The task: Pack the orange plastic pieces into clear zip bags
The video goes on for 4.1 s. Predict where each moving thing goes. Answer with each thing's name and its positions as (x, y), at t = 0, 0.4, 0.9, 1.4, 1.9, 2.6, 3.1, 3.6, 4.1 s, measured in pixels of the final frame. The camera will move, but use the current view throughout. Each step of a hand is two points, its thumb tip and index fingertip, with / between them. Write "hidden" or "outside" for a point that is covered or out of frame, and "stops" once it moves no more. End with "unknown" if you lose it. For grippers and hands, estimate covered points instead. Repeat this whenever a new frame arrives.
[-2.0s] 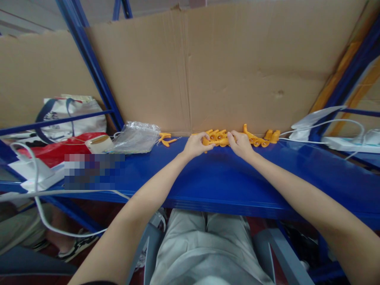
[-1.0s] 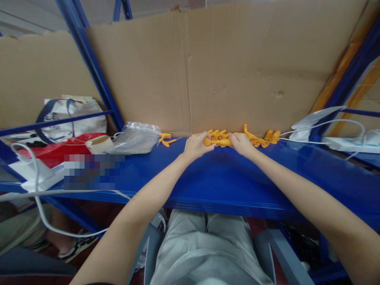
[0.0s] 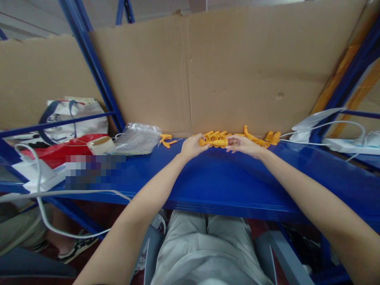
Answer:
orange T-handle corkscrew: (203, 142) (202, 142) (211, 122) (200, 127) (200, 131) (196, 137) (189, 136) (206, 133) (206, 132)
orange plastic sleeve: (221, 142) (220, 142) (227, 126) hidden hidden hidden hidden hidden hidden
left hand: (208, 145)/(203, 141) (208, 145)/(203, 141) (188, 139)/(184, 127) (179, 147)/(171, 141) (178, 147)/(172, 142) (175, 146)/(173, 142) (173, 147)/(174, 140) (174, 147)/(175, 143) (175, 147)/(177, 144)
right hand: (225, 148)/(224, 141) (222, 148)/(224, 142) (228, 132)/(228, 124) (207, 131)/(203, 130) (206, 141)/(205, 136) (208, 142)/(203, 134) (205, 141)/(202, 139) (206, 141)/(205, 136) (208, 142)/(203, 132)

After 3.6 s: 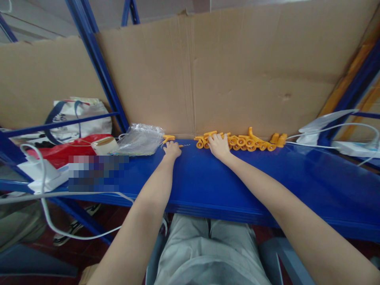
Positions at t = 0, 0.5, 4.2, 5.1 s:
orange T-handle corkscrew: (173, 146) (173, 147) (181, 140) (204, 142)
orange plastic sleeve: (281, 142) (281, 142) (283, 146) (234, 146)
left hand: (177, 148)/(177, 144) (178, 148)/(180, 145) (181, 146)/(183, 140) (205, 143)/(207, 143)
right hand: (209, 142)/(208, 137) (212, 143)/(207, 133) (278, 152)/(282, 147) (233, 147)/(231, 145)

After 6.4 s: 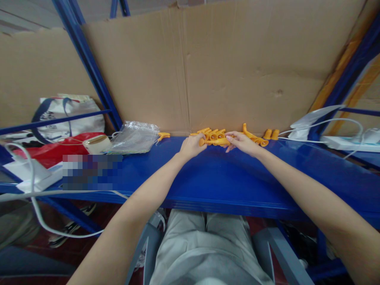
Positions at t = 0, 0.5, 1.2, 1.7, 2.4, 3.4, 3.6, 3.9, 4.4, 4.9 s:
orange T-handle corkscrew: (203, 142) (204, 142) (203, 142) (203, 142) (203, 143) (204, 143) (204, 142) (205, 141) (243, 120) (240, 125)
orange plastic sleeve: (222, 142) (224, 140) (222, 142) (221, 141) (222, 142) (223, 141) (223, 141) (223, 139) (255, 123) (246, 132)
left hand: (205, 145)/(204, 139) (208, 145)/(205, 140) (208, 145)/(204, 140) (208, 144)/(204, 141) (209, 145)/(204, 141) (209, 144)/(205, 141) (209, 144)/(205, 140) (209, 145)/(207, 136) (171, 143)/(161, 136) (172, 144)/(168, 143)
right hand: (223, 137)/(223, 137) (227, 144)/(224, 138) (225, 145)/(223, 139) (224, 142)/(223, 143) (226, 136)/(225, 146) (225, 142)/(226, 141) (225, 141)/(227, 140) (226, 139)/(227, 138) (250, 128)/(251, 121) (248, 137)/(242, 129)

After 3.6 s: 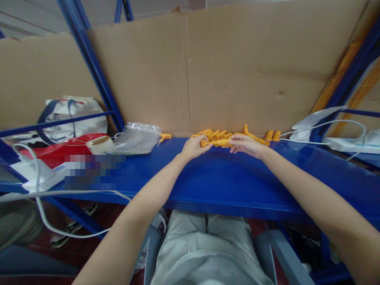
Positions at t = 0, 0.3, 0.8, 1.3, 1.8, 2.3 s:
orange T-handle corkscrew: (205, 143) (206, 142) (244, 121) (241, 126) (241, 128) (239, 130)
orange plastic sleeve: (224, 142) (225, 140) (256, 125) (248, 133) (251, 138) (250, 138)
left hand: (211, 145)/(206, 141) (211, 146)/(208, 137) (172, 144)/(163, 137) (174, 145)/(169, 144) (173, 145)/(167, 141) (169, 145)/(165, 142)
right hand: (226, 142)/(228, 141) (227, 141)/(229, 139) (252, 130)/(253, 122) (250, 138)/(243, 130) (248, 142)/(246, 132) (254, 141)/(251, 132)

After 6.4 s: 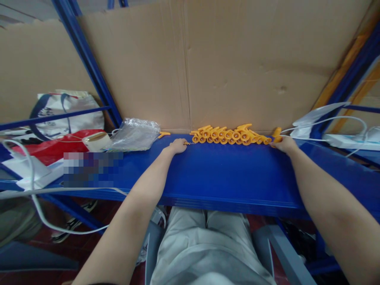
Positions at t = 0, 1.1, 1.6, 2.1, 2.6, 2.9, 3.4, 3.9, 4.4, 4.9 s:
orange T-handle corkscrew: (182, 143) (188, 144) (195, 140) (200, 142) (200, 142) (200, 141) (200, 141) (205, 140) stops
left hand: (185, 146)/(187, 144) (184, 145)/(187, 146) (194, 142)/(197, 141) (201, 143)/(202, 142) (203, 142)/(203, 142) (202, 142)/(203, 142) (203, 141)/(204, 141) (205, 141)/(208, 140) (209, 141)/(211, 141) (206, 141)/(208, 139)

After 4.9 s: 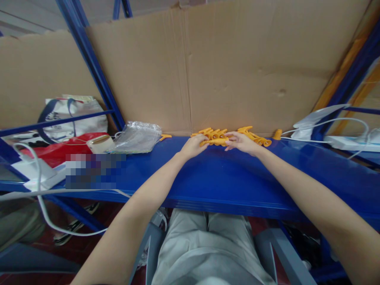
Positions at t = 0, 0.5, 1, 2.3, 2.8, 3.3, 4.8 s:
orange T-handle corkscrew: (206, 142) (204, 141) (204, 143) (252, 130) stops
orange plastic sleeve: (221, 141) (220, 139) (220, 140) (261, 136) stops
orange T-handle corkscrew: (166, 137) (166, 137) (166, 137) (166, 137) (166, 137) (166, 136) (184, 146)
left hand: (207, 144)/(209, 142) (207, 142)/(207, 141) (208, 143)/(207, 141) (170, 144)/(169, 140) (170, 145)/(169, 142) (166, 144)/(162, 141) (198, 151)/(199, 154)
right hand: (224, 141)/(220, 136) (222, 141)/(224, 139) (221, 144)/(222, 140) (258, 140)/(259, 131) unknown

